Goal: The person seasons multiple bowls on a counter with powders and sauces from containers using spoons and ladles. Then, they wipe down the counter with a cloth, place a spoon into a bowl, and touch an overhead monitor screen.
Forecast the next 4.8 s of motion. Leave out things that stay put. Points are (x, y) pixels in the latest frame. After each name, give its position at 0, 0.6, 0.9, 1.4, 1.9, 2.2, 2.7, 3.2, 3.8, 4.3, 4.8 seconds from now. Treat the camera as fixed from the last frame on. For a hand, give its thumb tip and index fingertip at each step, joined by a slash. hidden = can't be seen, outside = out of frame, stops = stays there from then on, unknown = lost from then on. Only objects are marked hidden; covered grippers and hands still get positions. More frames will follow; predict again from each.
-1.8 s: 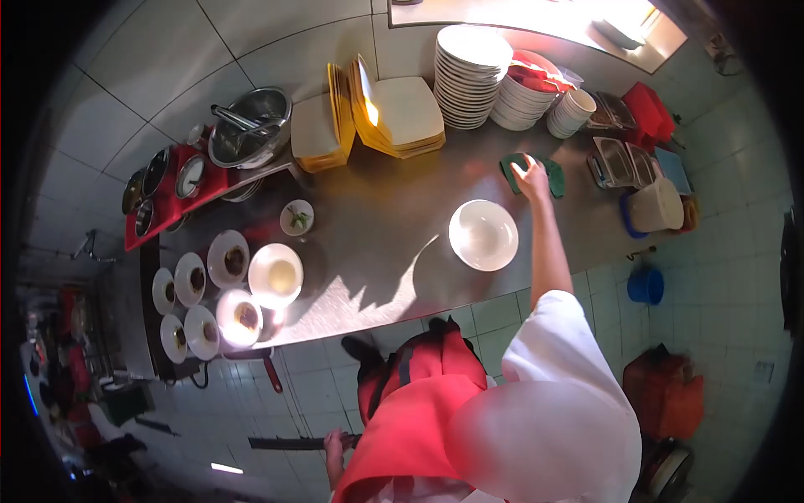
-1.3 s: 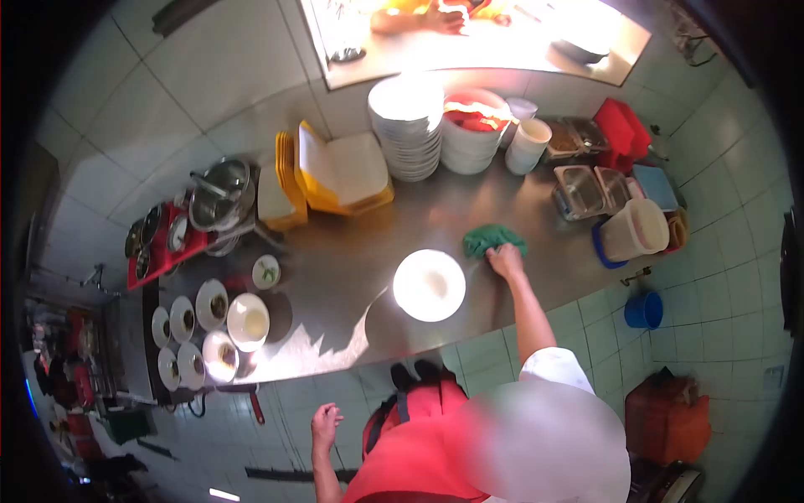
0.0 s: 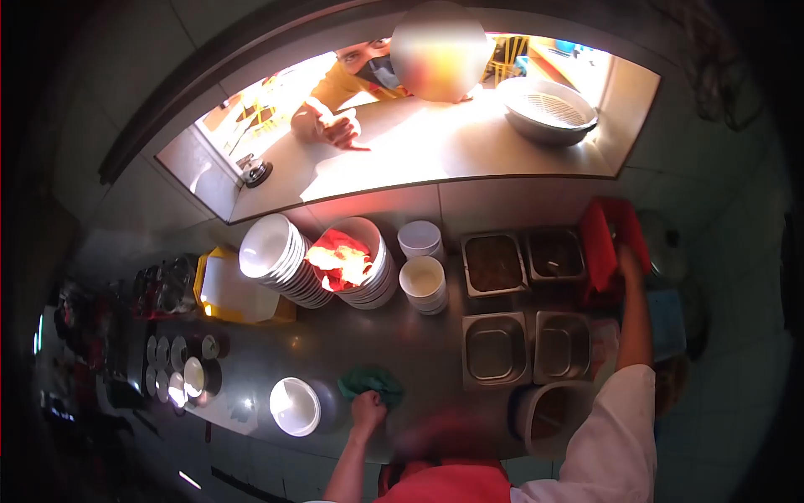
metal spoon and fork: hidden hidden hidden (622, 257) (567, 307) (495, 358) (395, 413) (405, 426) (409, 423) (422, 401) (311, 418)
left hand: (379, 402)/(376, 403) (344, 496)/(340, 471) outside/(321, 491) (381, 341)/(390, 318) (406, 432)/(406, 424) (449, 377)/(446, 354) (381, 372)/(394, 380) (402, 399)/(409, 394) (410, 423)/(418, 426) (428, 401)/(435, 398) (314, 419)/(321, 416)
right hand: (613, 245)/(614, 243) (619, 252)/(624, 250) (621, 263)/(629, 262) (629, 263)/(631, 262) (641, 255)/(644, 252) (510, 380)/(512, 373) (592, 304)/(591, 301) (585, 282)/(585, 281) (603, 288)/(606, 287) (558, 388)/(554, 389) (315, 312)/(331, 300)

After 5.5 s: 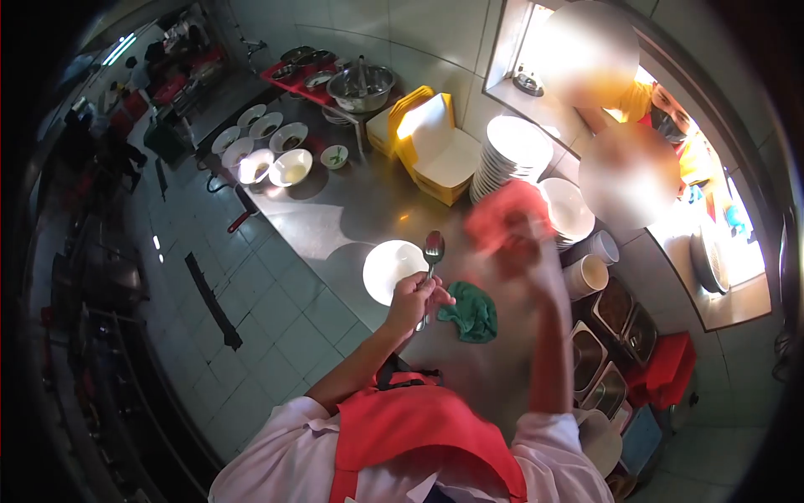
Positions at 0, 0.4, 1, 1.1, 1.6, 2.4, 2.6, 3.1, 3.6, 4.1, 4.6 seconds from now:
metal spoon and fork: (430, 273) (436, 308) (420, 246) (404, 243) (388, 284) stops
red cloth: (505, 218) (463, 258) (421, 301) (413, 311) (614, 356) hidden hidden hidden hidden hidden hidden
left hand: (434, 282)/(442, 287) (446, 305)/(453, 310) (419, 266)/(431, 254) (406, 259)/(414, 252) (391, 285)/(388, 287) (369, 352)/(342, 327) (370, 362)/(370, 331) (189, 340)/(188, 324) (161, 273)/(164, 274) (196, 201)/(203, 198) (161, 204)/(174, 201)
right hand: (506, 250)/(502, 241) (476, 265)/(476, 258) (422, 298)/(419, 299) (417, 309)/(417, 312) (621, 375)/(634, 363) (638, 290)/(635, 282) (433, 342)/(423, 329) (193, 357)/(195, 355) (153, 275)/(161, 277) (146, 191)/(154, 190) (143, 209)/(150, 201)

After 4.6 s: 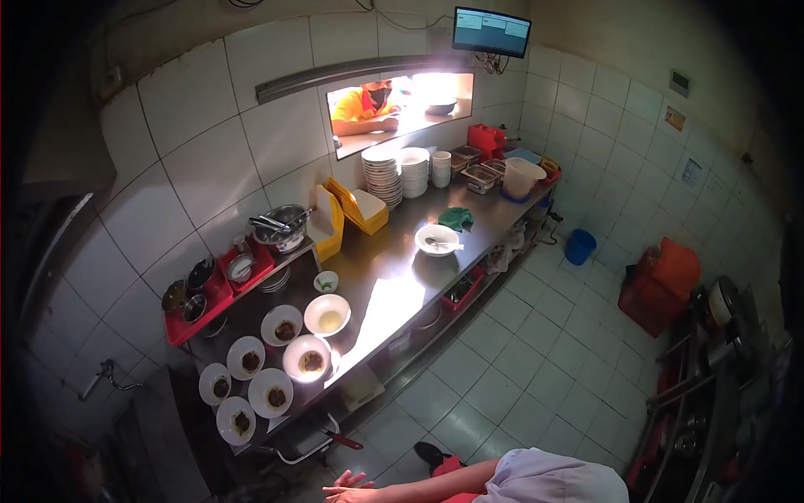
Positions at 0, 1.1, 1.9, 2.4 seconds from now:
left hand: (341, 478)/(337, 458) (481, 284)/(476, 265) (471, 216)/(465, 207) (474, 218)/(467, 212)
right hand: outside (472, 286)/(459, 276) (473, 41)/(474, 34) (452, 137)/(449, 134)

